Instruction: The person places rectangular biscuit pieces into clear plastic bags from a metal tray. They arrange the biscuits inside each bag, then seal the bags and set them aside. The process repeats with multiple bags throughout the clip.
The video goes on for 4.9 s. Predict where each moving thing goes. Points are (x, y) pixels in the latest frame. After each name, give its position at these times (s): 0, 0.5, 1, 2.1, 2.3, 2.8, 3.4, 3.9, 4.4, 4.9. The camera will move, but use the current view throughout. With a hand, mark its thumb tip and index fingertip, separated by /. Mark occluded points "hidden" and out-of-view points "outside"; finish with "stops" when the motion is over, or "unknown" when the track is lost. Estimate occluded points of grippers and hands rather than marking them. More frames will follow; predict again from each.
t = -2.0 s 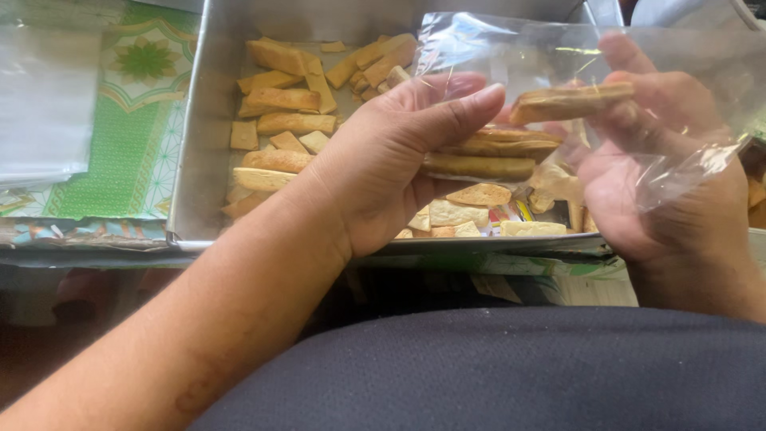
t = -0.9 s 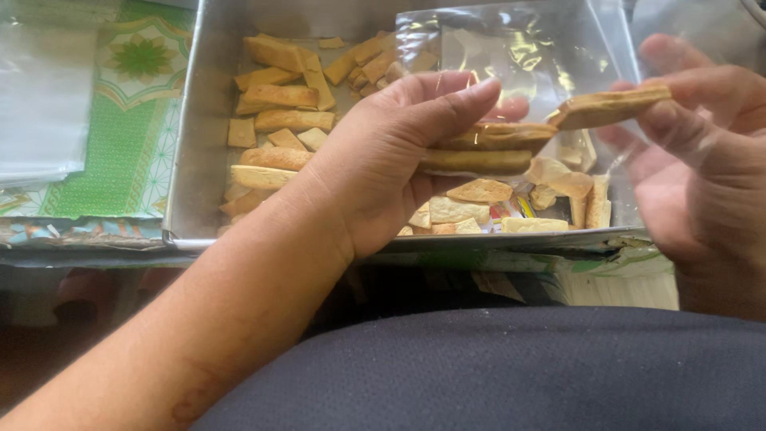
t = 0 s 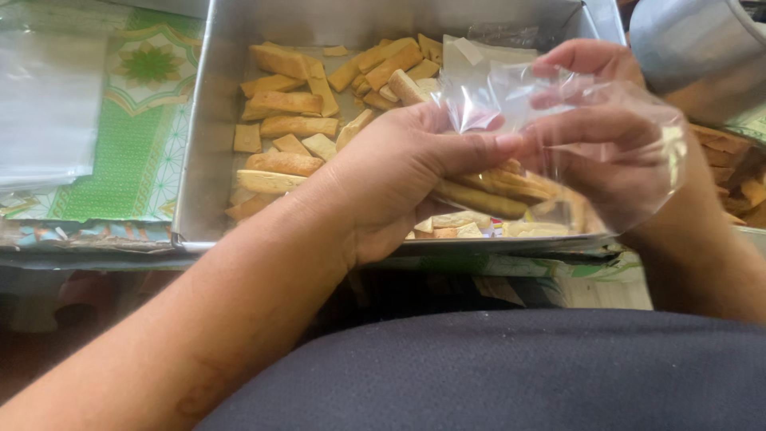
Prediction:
clear plastic bag with stacked biscuits: (551, 144) (504, 108) (494, 101) (477, 98) (519, 111) (544, 131) (540, 125) (512, 105) (508, 110) (502, 106)
thick golden-brown biscuit stick: (493, 170) (449, 130) (438, 125) (431, 116) (463, 136) (480, 148) (473, 142) (447, 123) (444, 128) (440, 120)
golden biscuit with tapered end: (560, 184) (560, 184) (541, 205) (661, 86) (598, 112) (499, 136) (489, 133) (457, 109) (453, 114) (449, 107)
long pale yellow biscuit: (536, 230) (536, 230) (536, 230) (536, 230) (536, 230) (536, 230) (536, 230) (536, 230) (530, 233) (634, 101)
left hand: (508, 132)/(506, 135) (451, 94)/(453, 101) (435, 96)/(438, 94) (430, 79)/(441, 88) (469, 94)/(477, 105) (492, 111)/(508, 125) (477, 101)/(493, 120) (448, 85)/(467, 104) (445, 87)/(466, 106) (432, 73)/(457, 94)
right hand: (541, 162)/(533, 149) (556, 190)/(562, 167) (550, 203)/(560, 187) (704, 86)/(691, 87) (649, 121)/(652, 111) (544, 145)/(533, 124) (542, 137)/(541, 116) (611, 123)/(586, 126) (538, 229)/(534, 230) (653, 100)/(637, 92)

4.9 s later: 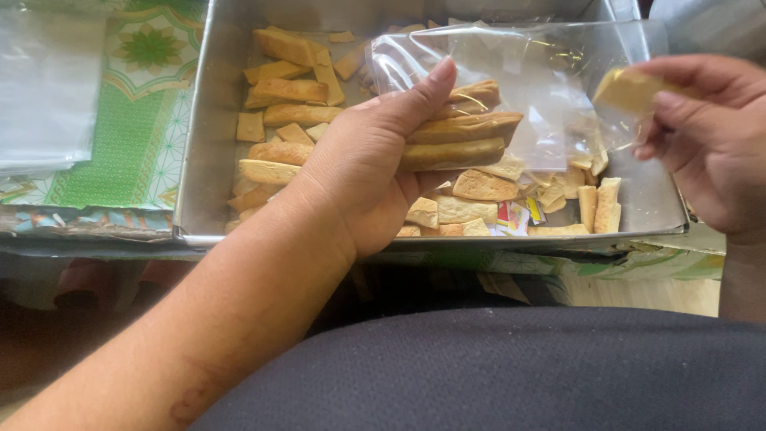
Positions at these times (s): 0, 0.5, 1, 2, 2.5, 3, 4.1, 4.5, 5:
clear plastic bag with stacked biscuits: (509, 98) (526, 116) (554, 134) (516, 115) (511, 101) (513, 113) (494, 96) (532, 116) (544, 126)
thick golden-brown biscuit stick: (445, 113) (464, 127) (471, 147) (454, 140) (443, 124) (454, 138) (439, 112) (470, 149) (474, 163)
golden biscuit with tapered end: (457, 96) (481, 114) (491, 131) (468, 121) (458, 104) (469, 119) (451, 90) (491, 130) (496, 146)
long pale yellow biscuit: (646, 93) (601, 99) (515, 121) (474, 104) (461, 89) (473, 103) (449, 75) (494, 116) (499, 132)
flat pale rectangular biscuit: (497, 168) hidden hidden hidden hidden hidden (602, 59) (574, 77) (535, 119)
left hand: (438, 64)/(463, 86) (464, 77)/(485, 105) (485, 94)/(511, 126) (454, 64)/(475, 89) (433, 52)/(458, 73) (447, 69)/(464, 85) (411, 48)/(451, 64) (474, 78)/(493, 98) (495, 102)/(507, 112)
right hand: (663, 94)/(646, 86) (650, 105)/(667, 110) (554, 148)/(556, 146) (567, 197)/(564, 176) (491, 197)/(493, 144) (510, 175)/(521, 159) (645, 74)/(655, 79) (610, 89)/(629, 84) (552, 140)/(541, 118)

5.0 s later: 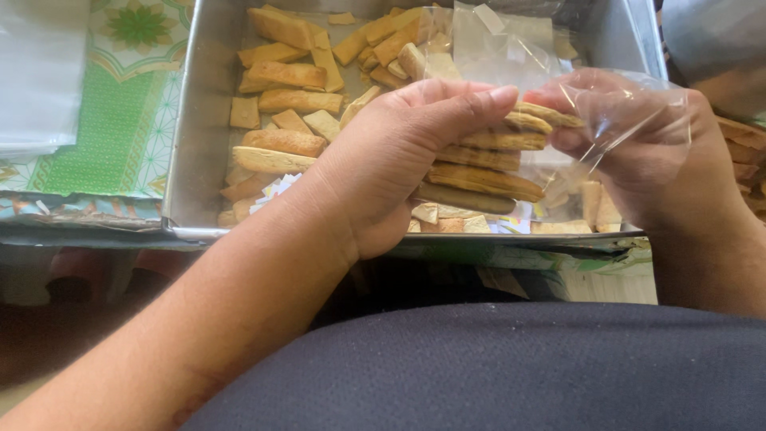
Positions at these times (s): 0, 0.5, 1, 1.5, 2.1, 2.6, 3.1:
clear plastic bag with stacked biscuits: (545, 120) (547, 127) (561, 117) stops
flat pale rectangular biscuit: (535, 113) (523, 110) (522, 95) (524, 97) (520, 104) (519, 101) (514, 99)
left hand: (496, 94)/(507, 105) (500, 93)/(518, 114) (500, 69)/(518, 96) (500, 79)/(511, 103) (501, 90)/(515, 106) (500, 83)/(521, 106) (496, 81)/(517, 101)
right hand: (552, 134)/(541, 111) (556, 125)/(524, 105) (584, 99)/(575, 86) (595, 84)/(599, 84) (568, 102)/(590, 91) (577, 105)/(597, 102) (586, 121)/(584, 111)

